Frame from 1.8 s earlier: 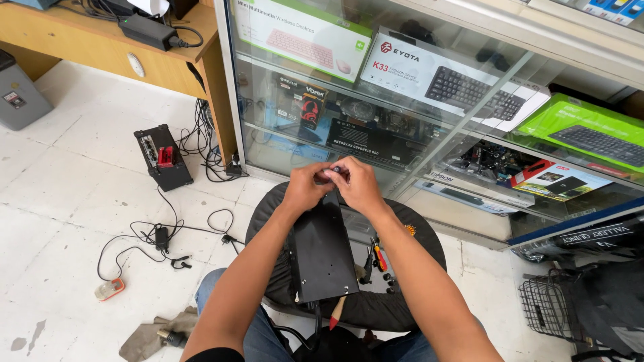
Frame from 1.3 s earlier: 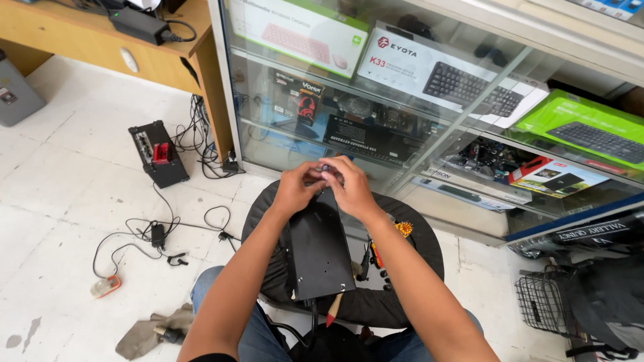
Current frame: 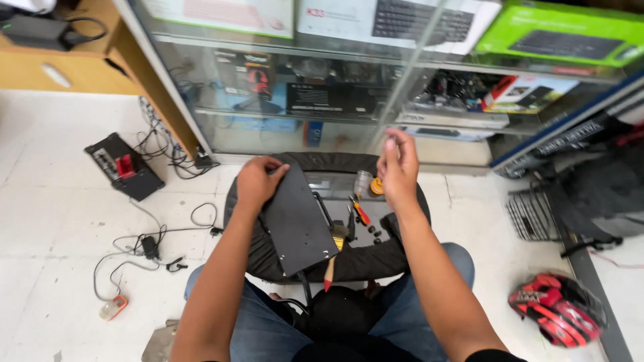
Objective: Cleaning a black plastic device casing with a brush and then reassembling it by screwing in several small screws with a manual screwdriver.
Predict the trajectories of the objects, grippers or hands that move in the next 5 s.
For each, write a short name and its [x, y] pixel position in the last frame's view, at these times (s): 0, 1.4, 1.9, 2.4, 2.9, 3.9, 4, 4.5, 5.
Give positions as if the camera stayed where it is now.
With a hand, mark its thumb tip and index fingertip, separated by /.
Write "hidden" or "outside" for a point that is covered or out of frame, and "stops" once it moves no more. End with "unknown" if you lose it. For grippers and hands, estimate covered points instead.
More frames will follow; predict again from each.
small purple screwdriver: [390, 147] [274, 192] [269, 183] [264, 189] [265, 187] [260, 190] stops
left hand: [286, 168]/[279, 167] [264, 203]/[249, 185] [271, 198]/[251, 174] [269, 198]/[249, 173] stops
right hand: [392, 142]/[388, 131] [268, 194]/[265, 191] [263, 187]/[262, 184] [263, 194]/[261, 192] [265, 193]/[260, 189] [261, 194]/[259, 190] [262, 193]/[259, 190] [259, 195]/[264, 187] [258, 195]/[264, 187]

